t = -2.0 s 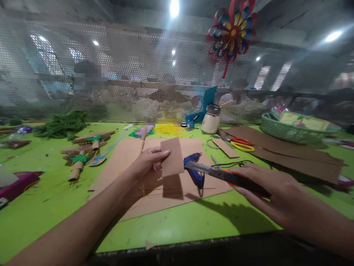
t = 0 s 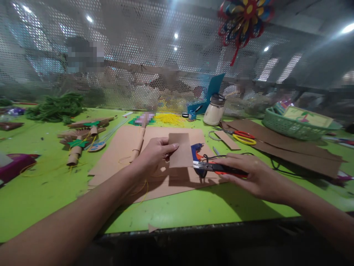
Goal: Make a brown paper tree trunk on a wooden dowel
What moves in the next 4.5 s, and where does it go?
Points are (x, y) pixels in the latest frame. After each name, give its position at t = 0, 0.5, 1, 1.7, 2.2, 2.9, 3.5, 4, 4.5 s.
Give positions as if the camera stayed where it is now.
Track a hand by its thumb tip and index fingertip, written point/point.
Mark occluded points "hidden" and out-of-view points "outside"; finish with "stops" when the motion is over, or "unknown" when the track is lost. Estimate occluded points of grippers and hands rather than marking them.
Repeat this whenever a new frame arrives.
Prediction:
black and red scissors: (216, 168) (213, 167) (217, 169) (212, 171) (215, 172) (219, 171) (224, 174) (218, 169) (212, 170)
right hand: (224, 175)/(212, 165) (219, 173)/(208, 165) (222, 176)/(210, 167) (219, 177)/(207, 169) (222, 178)/(209, 168) (226, 178)/(212, 167) (229, 181)/(216, 169) (227, 175)/(215, 165) (220, 176)/(209, 167)

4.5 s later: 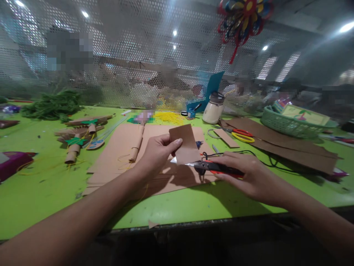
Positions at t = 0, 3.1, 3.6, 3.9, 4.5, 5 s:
black and red scissors: (211, 167) (260, 160) stops
blue glue gun: (200, 152) (219, 89) (204, 125) (204, 127) (209, 125) (209, 125)
small brown paper rectangle: (185, 144) (167, 138) (175, 147) (175, 149) (180, 151) (183, 154)
small brown paper rectangle: hidden hidden hidden hidden (181, 151) (188, 154)
left hand: (185, 142)/(184, 145) (170, 133)/(165, 137) (181, 142)/(179, 143) (181, 143)/(179, 144) (183, 145)/(182, 143) (183, 143)/(186, 151)
right hand: (219, 173)/(209, 164) (228, 95)/(228, 94) (210, 129)/(210, 125) (211, 128)/(211, 124) (189, 154)/(187, 140) (192, 149)/(195, 159)

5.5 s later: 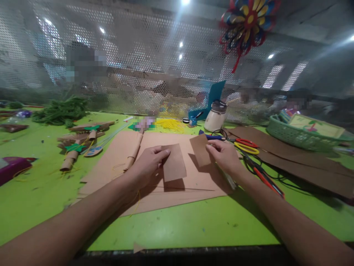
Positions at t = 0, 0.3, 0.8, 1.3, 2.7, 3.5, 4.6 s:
small brown paper rectangle: (174, 163) (177, 161) (181, 162) (182, 162) (187, 177) (186, 180) (188, 183)
small brown paper rectangle: (201, 150) (199, 152) (195, 157) stops
left hand: (174, 152)/(172, 155) (173, 156)/(167, 154) (172, 165)/(173, 142) (180, 157)/(176, 156) (191, 167)/(189, 168) (191, 170)/(188, 178) (193, 171)/(189, 176)
right hand: (208, 145)/(206, 145) (192, 171)/(185, 155) (198, 173)/(190, 171) (202, 163)/(197, 150) (196, 168)/(194, 167) (190, 168)/(194, 172) (188, 167)/(192, 171)

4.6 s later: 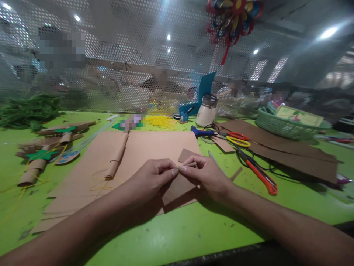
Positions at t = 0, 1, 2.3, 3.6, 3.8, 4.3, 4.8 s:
small brown paper rectangle: (179, 187) (179, 181) (183, 178) (183, 191) (180, 189) (181, 186) (180, 180)
left hand: (185, 173)/(180, 178) (181, 171)/(175, 177) (180, 170)/(174, 184) (177, 179)/(173, 186) (174, 178)/(173, 184) (170, 175)/(172, 179) (170, 175)/(172, 179)
right hand: (178, 169)/(184, 172) (187, 159)/(189, 165) (190, 156)/(190, 164) (190, 176)/(190, 181) (188, 176)/(189, 182) (190, 174)/(188, 179) (190, 173)/(189, 178)

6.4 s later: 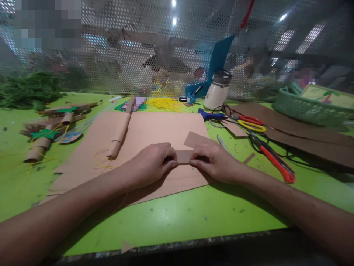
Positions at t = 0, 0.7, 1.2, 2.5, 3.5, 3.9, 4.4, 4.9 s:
left hand: (176, 163)/(174, 167) (171, 160)/(170, 166) (171, 159)/(169, 165) (169, 160)/(165, 166) (169, 161)/(165, 165) (169, 161)/(167, 160) (176, 172)/(173, 177) (170, 172)/(169, 180)
right hand: (192, 162)/(192, 166) (197, 160)/(196, 164) (198, 159)/(196, 164) (199, 160)/(196, 164) (195, 160)/(190, 162) (192, 167)/(185, 169) (194, 169)/(186, 169) (212, 167)/(200, 166)

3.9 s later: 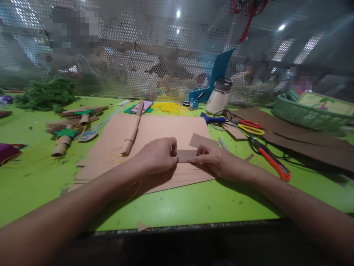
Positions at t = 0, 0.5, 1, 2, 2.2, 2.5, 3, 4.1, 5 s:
small brown paper rectangle: (186, 156) (189, 155) (191, 156) (191, 160) (190, 164) (187, 167) (187, 167) (188, 167) (189, 160)
left hand: (175, 158)/(174, 158) (182, 168)/(179, 172) (177, 168)/(176, 175) (181, 152)/(186, 151) (180, 155)/(185, 154) (182, 158)/(180, 163) (181, 159)/(180, 166) (177, 162)/(175, 168) (186, 155)/(178, 165)
right hand: (196, 163)/(190, 166) (198, 165)/(190, 166) (214, 164)/(203, 164) (205, 153)/(205, 158) (202, 157)/(201, 161) (193, 159)/(192, 163) (192, 159)/(191, 165) (204, 163)/(203, 168) (202, 158)/(199, 164)

